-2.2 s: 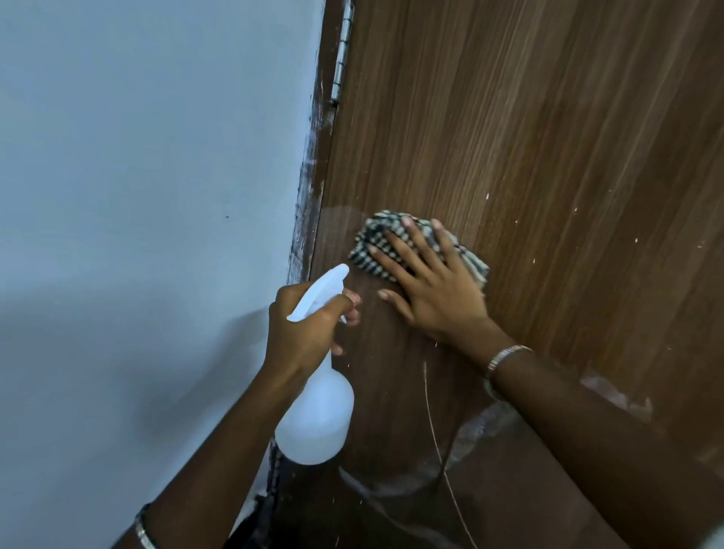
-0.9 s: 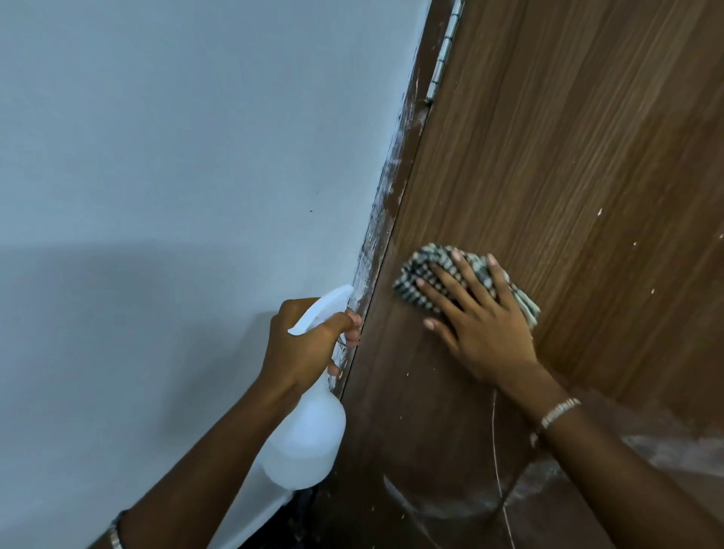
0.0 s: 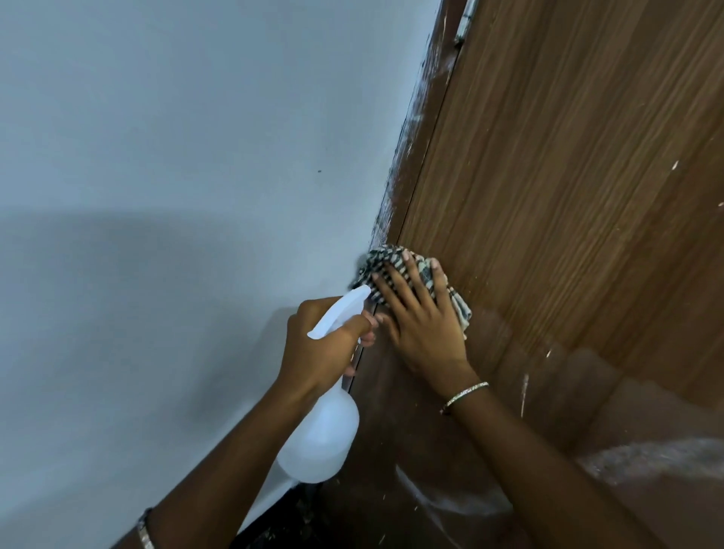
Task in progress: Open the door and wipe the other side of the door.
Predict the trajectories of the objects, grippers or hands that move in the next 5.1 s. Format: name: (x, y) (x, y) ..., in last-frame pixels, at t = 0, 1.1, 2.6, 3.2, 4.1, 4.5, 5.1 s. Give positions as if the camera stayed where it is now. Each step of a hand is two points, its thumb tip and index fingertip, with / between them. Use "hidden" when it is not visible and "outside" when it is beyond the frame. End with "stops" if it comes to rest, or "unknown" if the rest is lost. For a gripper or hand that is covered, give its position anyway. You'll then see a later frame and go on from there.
white plastic spray bottle: (327, 403) (317, 420) (400, 476) (432, 496) (472, 523) (495, 531) outside
black and white checkered cloth: (409, 283) (472, 225) (494, 385) (552, 387) (641, 420) (637, 445) (688, 469)
left hand: (364, 314)/(370, 318) (349, 320)/(352, 322) (439, 375)/(443, 375) (474, 397)/(487, 397) (522, 424)/(522, 421) (550, 436)/(552, 440) (599, 461)/(605, 465)
right hand: (382, 309)/(385, 268) (448, 237)/(455, 195) (472, 407)/(470, 370) (521, 413)/(523, 370) (606, 439)/(597, 391) (594, 470)/(595, 419) (647, 489)/(651, 437)

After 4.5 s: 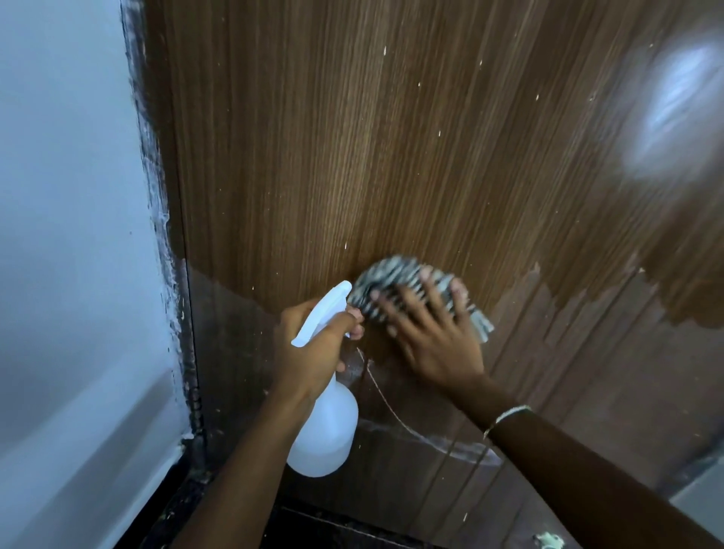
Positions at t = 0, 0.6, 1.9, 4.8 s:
white plastic spray bottle: (326, 396) (359, 399) (447, 390) (515, 408)
black and white checkered cloth: (415, 292) (445, 295) (513, 295) (631, 316)
left hand: (352, 309)/(354, 312) (385, 312)/(389, 313) (477, 303)/(496, 311) (565, 329)/(553, 334)
right hand: (396, 321)/(387, 285) (428, 319)/(422, 283) (480, 325)/(470, 292) (590, 331)/(625, 297)

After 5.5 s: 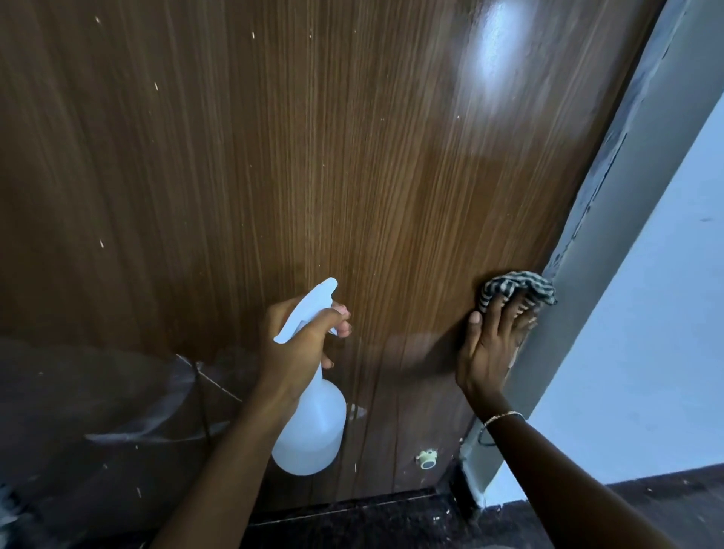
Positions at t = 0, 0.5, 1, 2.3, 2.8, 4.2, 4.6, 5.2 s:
white plastic spray bottle: (313, 394) (310, 402) (332, 420) (349, 475) (350, 463) (339, 455) (321, 457) (291, 469)
black and white checkered cloth: (512, 297) (412, 304) (547, 182) (527, 230) (486, 339) (444, 280) (404, 381) (382, 373)
left hand: (346, 309)/(346, 312) (339, 317)/(345, 319) (371, 339)/(367, 341) (380, 401)/(376, 410) (369, 398)/(372, 399) (368, 393)/(359, 384) (349, 391)/(351, 395) (314, 400)/(314, 397)
right hand: (480, 312)/(500, 287) (403, 329)/(397, 298) (518, 211)/(543, 177) (494, 256)/(516, 226) (459, 353)/(474, 326) (419, 304)/(424, 273) (393, 401)/(377, 380) (366, 392)/(352, 370)

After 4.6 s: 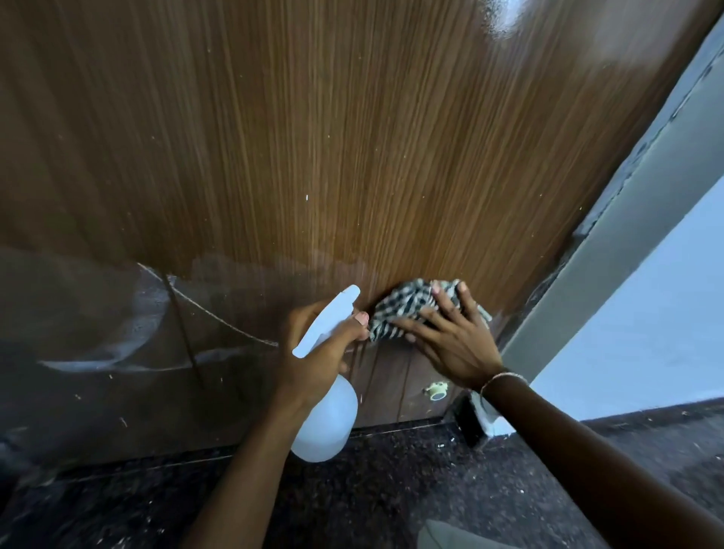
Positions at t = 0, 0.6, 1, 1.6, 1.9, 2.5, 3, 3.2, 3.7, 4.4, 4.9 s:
white plastic spray bottle: (331, 389) (295, 403) (272, 408) (237, 402) (217, 408) (165, 433) (134, 450) (114, 470) (48, 498) outside outside
black and white checkered cloth: (424, 308) (399, 298) (363, 237) (326, 208) (317, 294) (279, 318) (246, 278) (286, 305) (101, 278) (125, 283) (140, 288)
left hand: (366, 313)/(368, 318) (321, 323)/(322, 319) (291, 325)/(281, 309) (252, 316)/(247, 308) (225, 314)/(221, 299) (174, 326)/(171, 324) (140, 342)/(142, 338) (130, 356)/(131, 379) (51, 381)/(50, 368) outside outside
right hand: (409, 330)/(392, 305) (379, 319)/(364, 294) (339, 268)/(334, 231) (300, 248)/(296, 196) (308, 318)/(276, 293) (279, 340)/(238, 325) (241, 307)/(204, 280) (280, 328)/(245, 309) (100, 317)/(29, 285) (127, 320)/(62, 287) (146, 319)/(81, 295)

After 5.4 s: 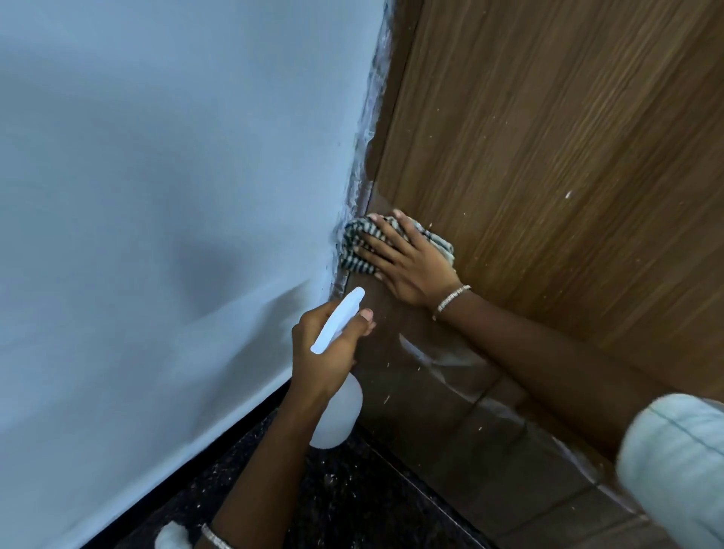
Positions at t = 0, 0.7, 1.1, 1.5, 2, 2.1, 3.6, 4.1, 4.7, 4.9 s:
white plastic spray bottle: (343, 384) (338, 376) (335, 378) (322, 379) (335, 378) (332, 381) (322, 396) (303, 402) (318, 403) (311, 401)
black and white checkered cloth: (390, 243) (414, 225) (445, 257) (414, 252) (457, 320) (484, 355) (415, 315) (376, 293) (464, 329) (398, 294)
left hand: (366, 305)/(363, 302) (356, 297)/(354, 296) (352, 302)/(350, 301) (341, 301)/(342, 303) (348, 305)/(348, 304) (347, 306)/(345, 303) (342, 320)/(341, 322) (325, 327)/(324, 335) (342, 324)/(338, 321) (336, 324)/(334, 334)
right hand: (376, 268)/(362, 238) (396, 248)/(381, 214) (429, 280)/(418, 242) (396, 277)/(385, 240) (441, 344)/(431, 307) (467, 374)/(455, 337) (404, 332)/(396, 299) (363, 309)/(352, 278) (445, 346)/(439, 312) (380, 313)/(373, 278)

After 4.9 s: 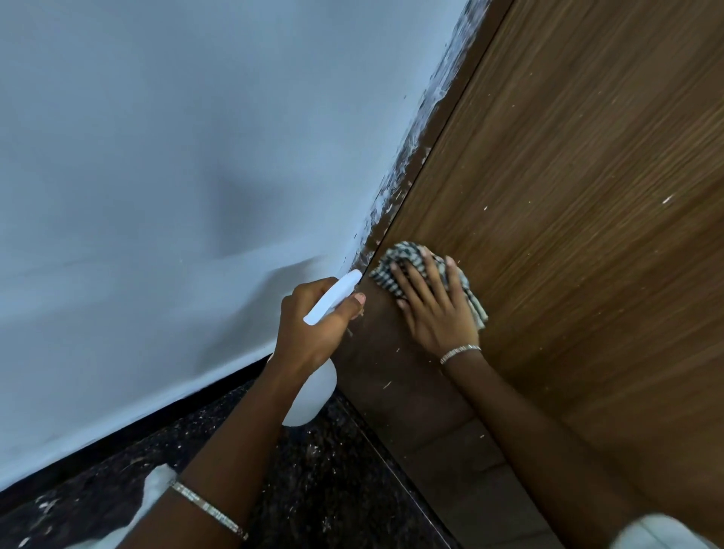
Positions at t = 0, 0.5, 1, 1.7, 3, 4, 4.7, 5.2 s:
white plastic spray bottle: (320, 368) (351, 382) (357, 390) (300, 398) (307, 387) (320, 387) (360, 402) (390, 416)
black and white checkered cloth: (428, 278) (531, 384) (448, 323) (495, 375) (375, 308) (423, 321) (450, 342) (558, 445)
left hand: (362, 293)/(358, 303) (391, 312)/(386, 302) (402, 325)/(399, 313) (355, 324)/(341, 341) (357, 327)/(350, 337) (368, 328)/(364, 331) (408, 341)/(403, 332) (435, 364)/(433, 352)
right hand: (404, 294)/(404, 256) (510, 404)/(500, 363) (426, 342)/(422, 303) (476, 393)/(468, 354) (355, 319)/(363, 286) (409, 336)/(401, 300) (434, 362)/(429, 323) (533, 454)/(528, 414)

